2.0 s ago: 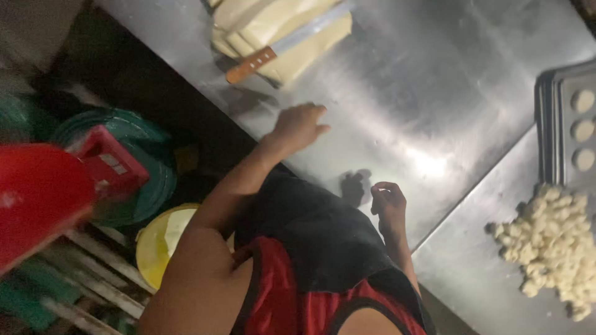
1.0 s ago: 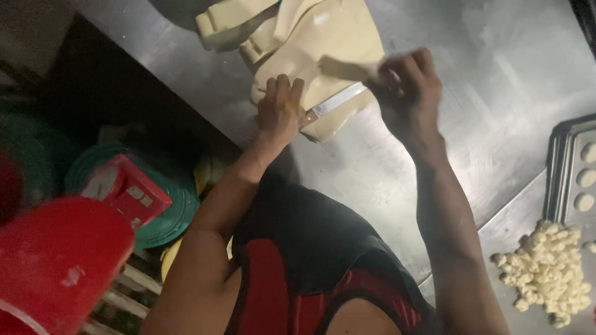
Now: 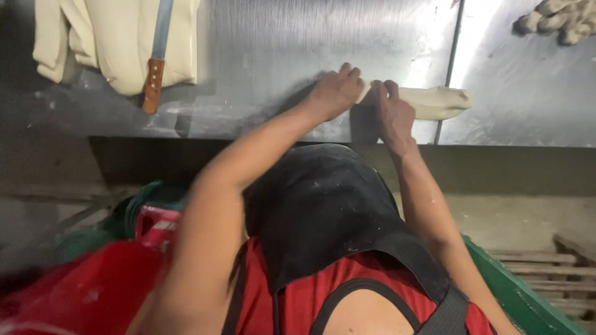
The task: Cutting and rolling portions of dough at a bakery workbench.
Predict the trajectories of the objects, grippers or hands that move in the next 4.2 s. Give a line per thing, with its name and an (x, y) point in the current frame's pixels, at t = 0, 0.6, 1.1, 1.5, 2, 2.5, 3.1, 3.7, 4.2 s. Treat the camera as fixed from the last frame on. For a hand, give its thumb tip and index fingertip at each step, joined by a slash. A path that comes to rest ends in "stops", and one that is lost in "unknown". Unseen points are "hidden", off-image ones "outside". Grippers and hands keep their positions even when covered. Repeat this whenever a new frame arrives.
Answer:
long dough strip: (405, 100) (371, 91) (355, 84) (329, 75) (317, 91) (341, 76) (431, 114) (456, 114) (461, 106)
left hand: (353, 92)/(356, 84) (339, 92)/(334, 55) (287, 116)/(260, 76) (270, 7)/(259, 2) (338, 120)/(337, 94) (389, 87)/(397, 56) (575, 133)/(579, 81) (588, 133)/outside (570, 172)/(559, 160)
right hand: (381, 105)/(376, 80) (364, 107)/(364, 85) (363, 107)/(366, 81) (397, 116)/(407, 85) (412, 110)/(431, 89) (476, 132)/(480, 119) (495, 231)/(505, 223) (451, 243)/(459, 238) (582, 174)/(584, 164)

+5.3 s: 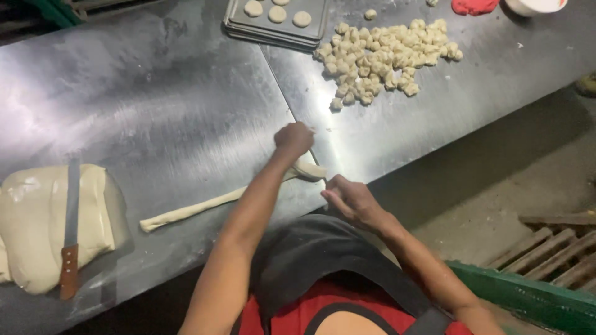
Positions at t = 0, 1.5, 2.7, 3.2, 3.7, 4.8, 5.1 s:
long dough strip: (237, 195) (244, 184) (242, 192) (199, 192) (217, 184) (237, 194) (215, 203)
left hand: (311, 132)/(305, 136) (354, 153)/(348, 157) (342, 147)/(338, 152) (300, 131)/(299, 104) (323, 146)/(320, 152) (314, 152)/(312, 153) (288, 149)/(290, 120)
right hand: (326, 194)/(327, 193) (363, 142)/(360, 150) (349, 138)/(345, 151) (301, 140)/(299, 128) (326, 139)/(325, 150) (328, 143)/(321, 153) (298, 156)/(301, 138)

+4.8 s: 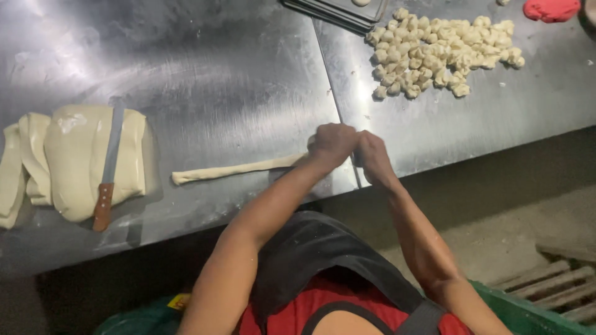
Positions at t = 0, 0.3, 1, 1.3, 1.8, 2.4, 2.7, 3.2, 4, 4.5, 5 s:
long dough strip: (265, 165) (241, 169) (243, 155) (216, 167) (247, 167) (240, 172) (235, 166) (263, 162) (241, 171) (222, 179) (239, 157)
small dough piece: hidden hidden hidden hidden hidden hidden hidden hidden hidden (339, 89) (331, 71)
left hand: (348, 140)/(345, 141) (322, 132)/(331, 103) (332, 140)/(327, 145) (299, 129)/(304, 113) (345, 148)/(338, 145) (307, 139)/(316, 108) (321, 150)/(314, 152) (285, 137)/(289, 133) (310, 138)/(308, 140) (295, 144)/(298, 125) (330, 148)/(331, 141)
right hand: (365, 133)/(356, 142) (337, 137)/(344, 120) (344, 132)/(338, 142) (302, 146)/(308, 138) (342, 125)/(341, 126) (324, 135)/(332, 117) (326, 128)/(327, 125) (276, 182)/(274, 181) (316, 124)/(315, 134) (292, 142)/(295, 128) (340, 124)/(338, 134)

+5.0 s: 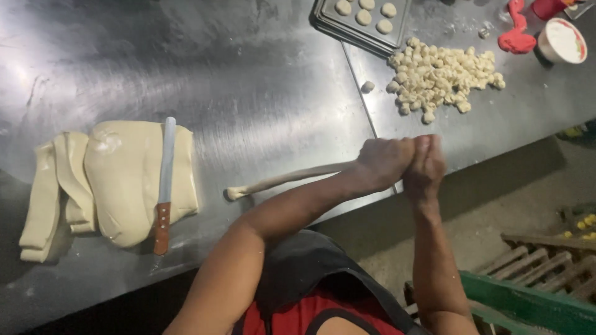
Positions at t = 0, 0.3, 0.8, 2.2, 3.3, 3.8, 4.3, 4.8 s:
long dough strip: (307, 173) (312, 188) (310, 181) (317, 165) (328, 173) (321, 183) (361, 160) (362, 147)
left hand: (405, 160)/(402, 152) (338, 144)/(339, 146) (376, 152)/(364, 156) (388, 161)/(381, 166) (365, 151)/(363, 153) (349, 154)/(350, 138) (374, 158)/(369, 162) (360, 147)/(364, 121)
right hand: (420, 138)/(410, 147) (340, 224)/(343, 228) (386, 140)/(389, 135) (398, 146)/(393, 160) (387, 140)/(382, 150) (365, 156)/(359, 149) (386, 147)/(379, 157) (375, 147)/(380, 131)

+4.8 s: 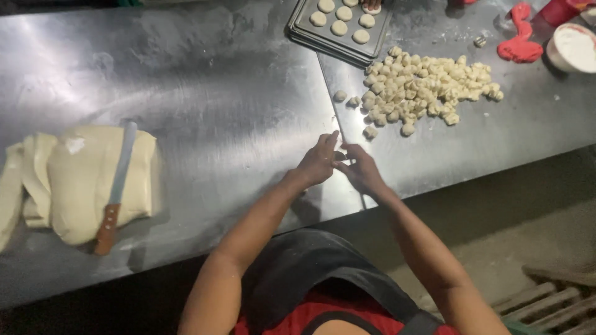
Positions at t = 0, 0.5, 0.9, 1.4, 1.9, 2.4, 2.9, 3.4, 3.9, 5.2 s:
long dough strip: (331, 158) (343, 161) (341, 157) (338, 151) (357, 146) (375, 141) (362, 141) (349, 141) hidden (391, 145)
left hand: (329, 158)/(333, 132) (352, 161)/(349, 159) (299, 150)/(304, 133) (344, 159)/(344, 150) (337, 146)/(334, 145) (379, 148)/(371, 152) (313, 145)/(314, 145) (350, 149)/(341, 150) (342, 143)/(341, 146) (395, 150)/(392, 138)
right hand: (337, 158)/(343, 142) (356, 142)/(353, 145) (313, 164)/(319, 150) (346, 141)/(343, 139) (341, 199)/(341, 195) (383, 136)/(380, 131) (328, 187)/(334, 198) (367, 141)/(361, 131) (369, 174)/(374, 191) (399, 147)/(401, 139)

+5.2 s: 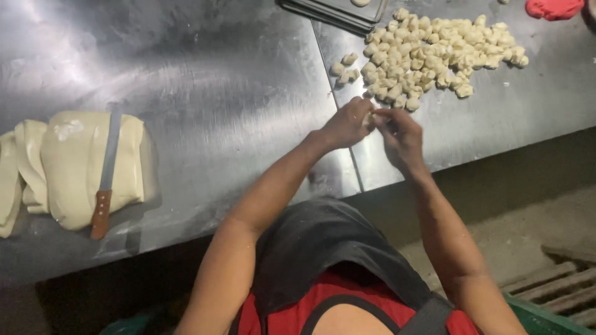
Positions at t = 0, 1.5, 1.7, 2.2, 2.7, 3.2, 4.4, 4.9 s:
long dough strip: (369, 119) (253, 173) (249, 172) hidden hidden hidden hidden hidden
folded dough strip: (33, 166) (33, 166) (33, 166) (33, 166) (37, 182) (43, 185) (291, 164) (278, 147)
left hand: (376, 124)/(372, 112) (264, 176)/(255, 177) (251, 173)/(249, 168) (131, 212)/(117, 211) (66, 227)/(47, 220) (55, 216)/(33, 211) (241, 184)/(247, 174) (255, 123)/(230, 102)
right hand: (375, 121)/(377, 112) (389, 45)/(404, 23) (309, 135)/(302, 121) (233, 163)/(225, 162) (68, 134)/(65, 125) (77, 177)/(66, 169) (300, 169)/(294, 159) (340, 165)/(345, 145)

